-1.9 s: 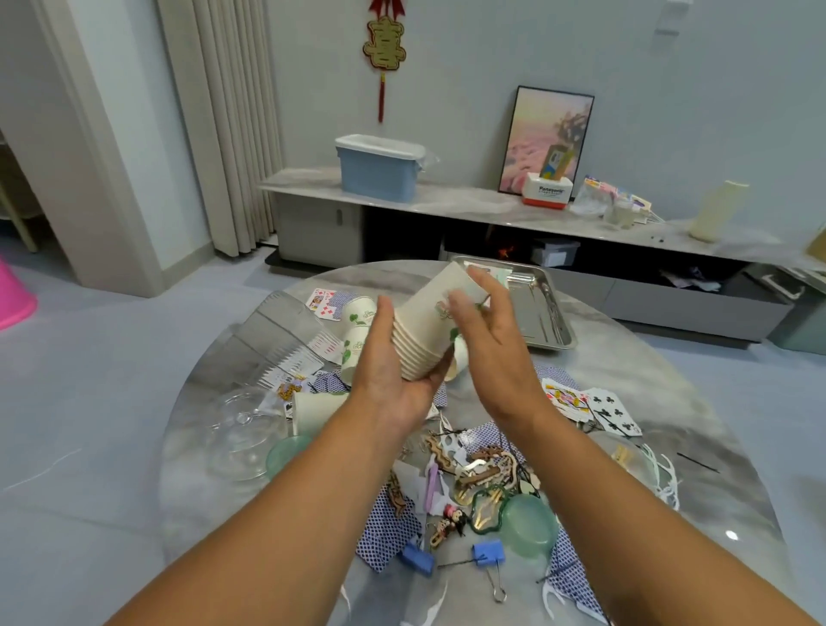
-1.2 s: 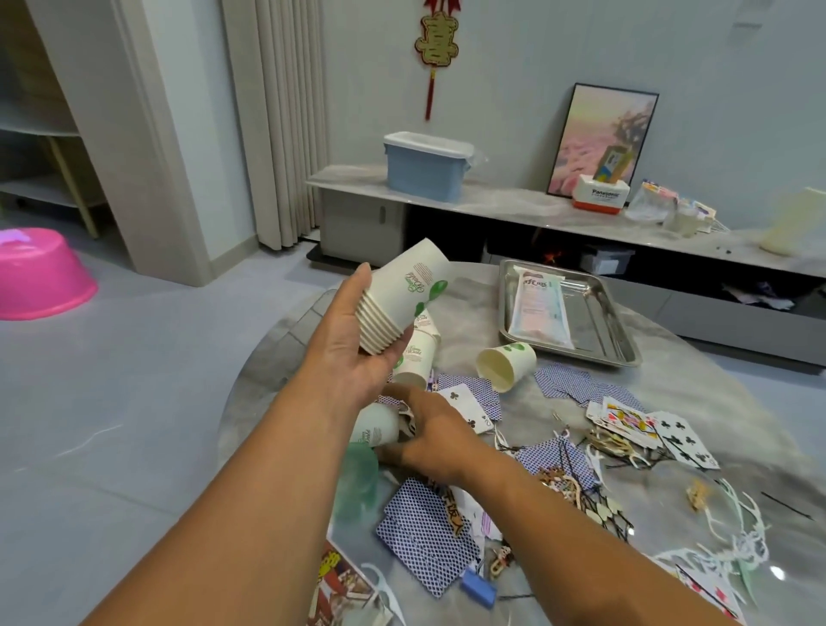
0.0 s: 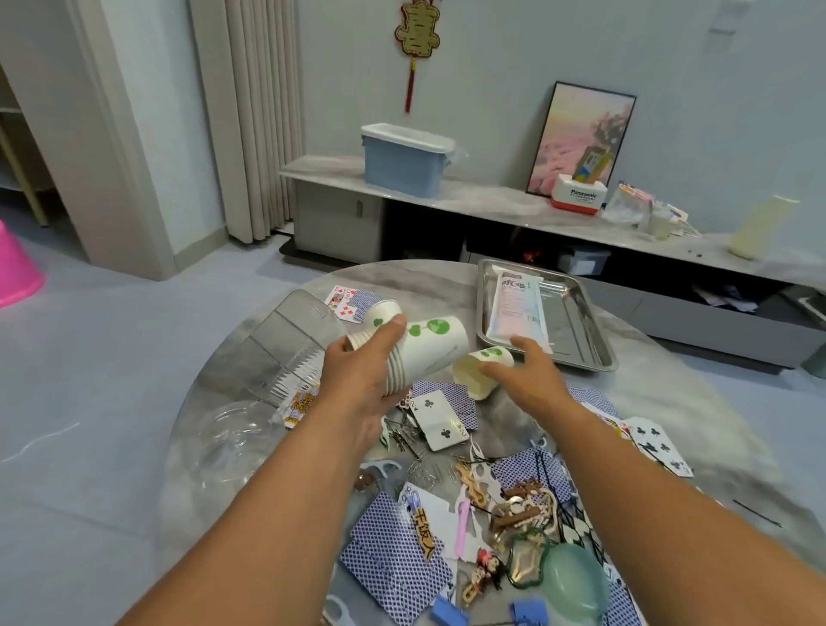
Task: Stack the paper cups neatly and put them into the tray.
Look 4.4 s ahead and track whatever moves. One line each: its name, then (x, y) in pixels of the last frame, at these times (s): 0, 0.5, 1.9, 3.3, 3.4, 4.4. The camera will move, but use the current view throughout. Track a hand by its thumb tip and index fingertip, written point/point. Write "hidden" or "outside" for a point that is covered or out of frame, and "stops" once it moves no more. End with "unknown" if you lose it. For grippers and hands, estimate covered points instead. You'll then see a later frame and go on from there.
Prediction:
stack of paper cups: (416, 351) (431, 361) (532, 361) (581, 356) (594, 351) (582, 314)
white paper cup with green leaves: (483, 370) (472, 349) hidden hidden hidden hidden
white paper cup with green leaves: (382, 314) (382, 314) (382, 314) (452, 319) (487, 343) hidden
left hand: (402, 317)/(375, 335) (422, 326)/(395, 338) (428, 338)/(408, 348) (478, 324)/(452, 308) (518, 320)/(492, 332) (489, 333)/(482, 324)
right hand: (480, 364)/(508, 341) (479, 327)/(483, 319) (544, 321)/(554, 325) (574, 330)/(596, 348) (589, 322)/(606, 343) (553, 318)/(590, 308)

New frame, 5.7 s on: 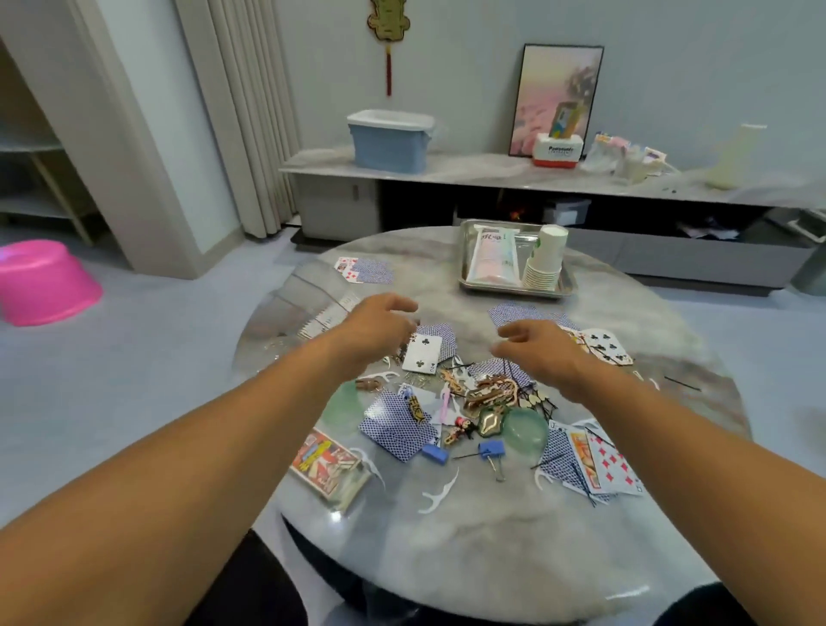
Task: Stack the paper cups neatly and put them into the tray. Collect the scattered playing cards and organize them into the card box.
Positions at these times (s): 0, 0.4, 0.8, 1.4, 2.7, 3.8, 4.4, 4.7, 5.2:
clear plastic divided organizer: (307, 310) (307, 310) (307, 310) (307, 310) (307, 310) (307, 310) (307, 310) (307, 310) (321, 290)
red playing card box: (327, 467) (327, 467) (305, 456) hidden (389, 404) hidden (382, 433) stops
spread of face-down playing cards: (527, 316) (527, 316) (527, 316) (527, 316) (527, 316) (529, 321) (493, 352) hidden hidden
playing cards topped by nine of diamonds: (596, 461) (596, 461) (596, 461) (596, 461) (527, 446) (532, 459) (532, 459) (532, 459) hidden
round green lid: (524, 430) (524, 430) (524, 430) hidden (487, 422) (469, 451) (469, 451) (469, 451) hidden
left hand: (410, 327)/(418, 310) (412, 398)/(419, 372) (376, 479)/(376, 422) (434, 460)/(435, 404) (492, 387)/(479, 357) (511, 335)/(515, 319) (468, 328)/(475, 307) (398, 287)/(393, 238) (342, 299)/(297, 273)
right hand: (489, 349)/(497, 333) (473, 404)/(470, 393) (456, 443)/(452, 428) (512, 425)/(506, 397) (553, 374)/(549, 368) (526, 336)/(521, 324) (498, 327)/(495, 340) (454, 320)/(455, 329) (440, 313)/(444, 307)

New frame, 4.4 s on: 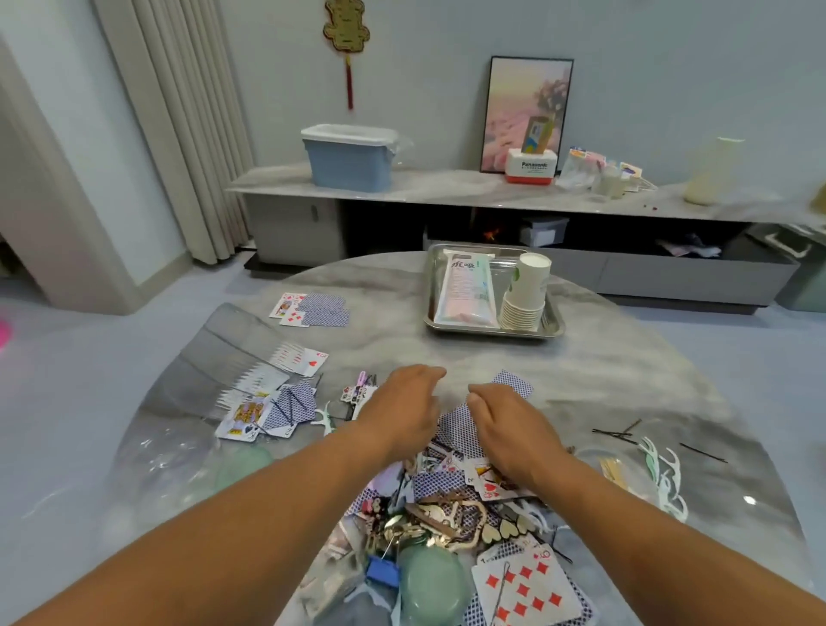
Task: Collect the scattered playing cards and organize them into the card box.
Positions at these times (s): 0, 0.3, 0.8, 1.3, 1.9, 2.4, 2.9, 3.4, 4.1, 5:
clear plastic divided organizer: (230, 364) (230, 364) (240, 347) (355, 277) (391, 278) (391, 296) stops
small cluster of playing cards: (310, 310) (310, 310) (310, 310) (310, 310) (310, 310) (320, 309) (309, 295) (311, 321) (324, 370) (373, 390)
left hand: (433, 393)/(442, 362) (340, 344)/(330, 280) (269, 359)/(212, 324) (386, 292)/(328, 288) (411, 279)/(362, 280) (314, 307)/(307, 292) (312, 306)/(307, 284) (304, 336)/(310, 329) (317, 400)/(283, 369) (410, 428)/(374, 384)
right hand: (472, 392)/(469, 405) (414, 384)/(418, 391) (397, 374)/(404, 361) (334, 366)/(372, 304) (397, 318)/(403, 312) (324, 338)/(316, 337) (314, 302)/(325, 296) (308, 332)/(307, 321) (344, 377)/(338, 362) (396, 397)/(376, 396)

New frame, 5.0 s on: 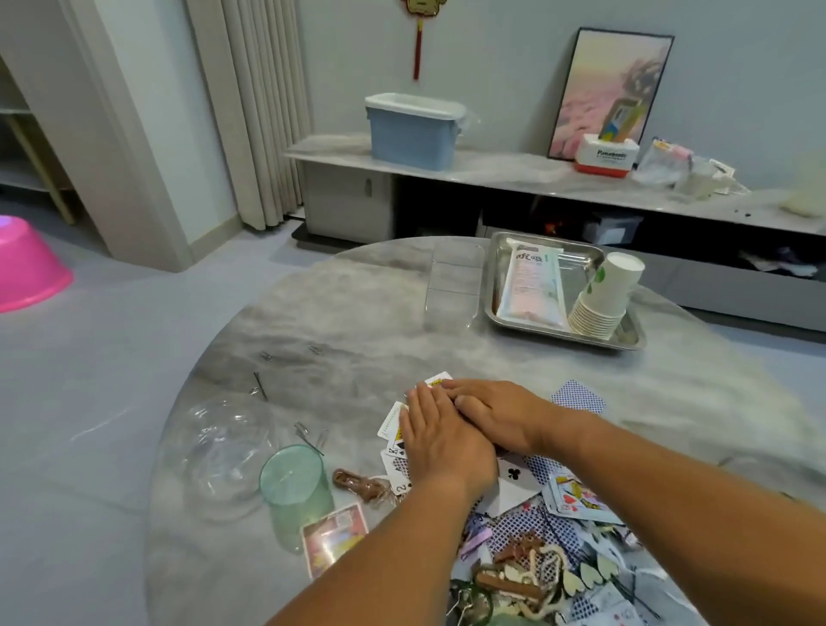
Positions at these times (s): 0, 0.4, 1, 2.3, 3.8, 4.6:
bunch of blue-backed playing cards: hidden (513, 447) (527, 505) (492, 503) (457, 458) (446, 442)
playing cards topped by nine of diamonds: hidden outside outside (663, 525) (459, 453) (446, 428)
left hand: (467, 431)/(431, 377) (470, 445)/(443, 405) (526, 572)/(509, 472) outside/(550, 528) (437, 452)/(430, 445) (412, 428)/(429, 426)
right hand: (456, 395)/(432, 390) (564, 397)/(560, 391) (577, 486)/(571, 458) (669, 548)/(661, 526) (486, 426)/(536, 401) (626, 373)/(635, 334)

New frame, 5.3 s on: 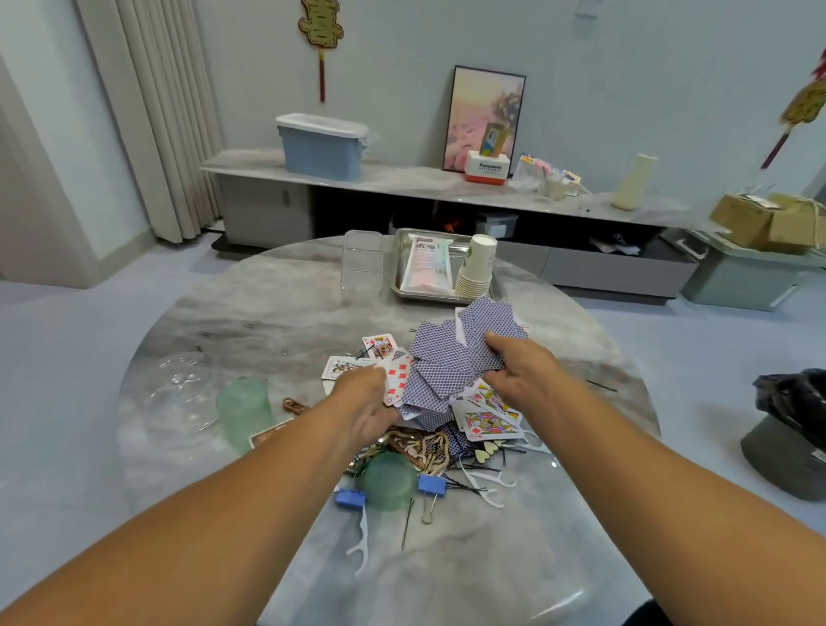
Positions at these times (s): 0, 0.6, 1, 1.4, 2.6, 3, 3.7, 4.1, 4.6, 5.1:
bunch of blue-backed playing cards: (419, 381) (420, 372) (416, 415) (456, 505) (418, 417) (426, 434) (350, 346) (330, 311) (342, 323) (344, 329)
round green lid: (388, 479) (388, 479) (388, 479) (388, 479) (388, 479) (388, 479) (388, 479) (357, 433) (383, 458) (383, 458)
left hand: (390, 378)/(400, 370) (426, 378)/(407, 353) (433, 406)/(414, 375) (451, 521)/(459, 500) (417, 423)/(411, 403) (428, 450)/(419, 409) (350, 346)/(332, 333) (336, 316)/(320, 307) (346, 325)/(331, 316) (347, 334)/(332, 326)
right hand: (477, 338)/(480, 339) (448, 331)/(462, 323) (465, 383)/(451, 361) (517, 431)/(516, 401) (465, 352)/(455, 351) (438, 432)/(410, 375) (411, 434)/(417, 389) (347, 449)/(342, 402) (390, 423)/(388, 372) (415, 391)/(407, 374)

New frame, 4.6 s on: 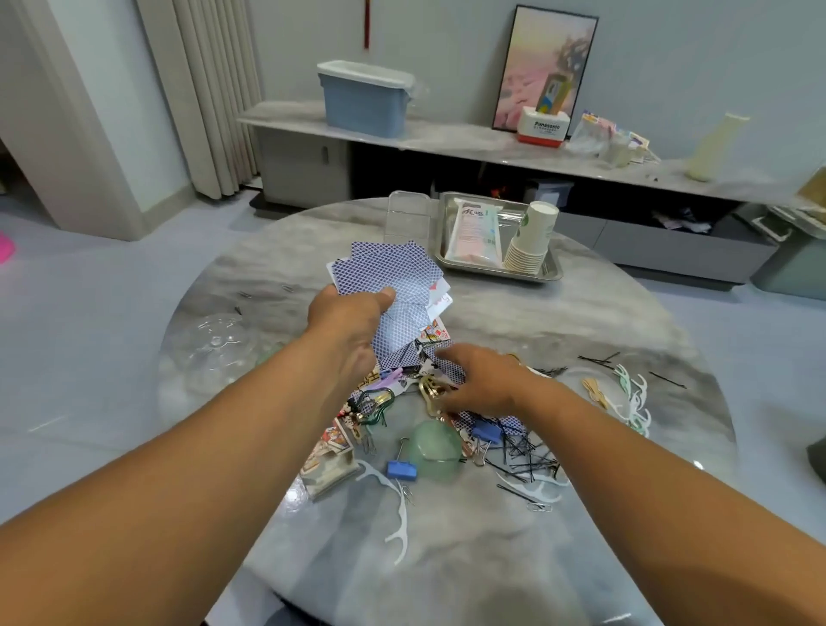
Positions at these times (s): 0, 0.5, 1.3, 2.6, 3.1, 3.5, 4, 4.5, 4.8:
bunch of blue-backed playing cards: (391, 294) (392, 300) (431, 325) (409, 327) (392, 323) (446, 351) (406, 324) (393, 314) (394, 316)
long pink hair clip: (385, 379) (385, 379) (449, 343) (421, 356) (404, 354) (445, 376) (420, 372) (394, 369) (396, 370)
left hand: (394, 296)/(378, 285) (394, 306)/(378, 295) (428, 329)/(427, 324) (420, 325)/(409, 320) (402, 322)/(383, 319) (443, 347)/(431, 340) (427, 331)/(405, 317) (416, 318)/(396, 305) (416, 322)/(399, 309)
right hand: (435, 404)/(433, 349) (461, 371)/(453, 351) (465, 313)/(460, 311) (473, 444)/(492, 393) (500, 351)/(502, 345) (475, 336)/(476, 330) (513, 353)/(493, 340) (525, 428)/(505, 376) (514, 425)/(529, 392)

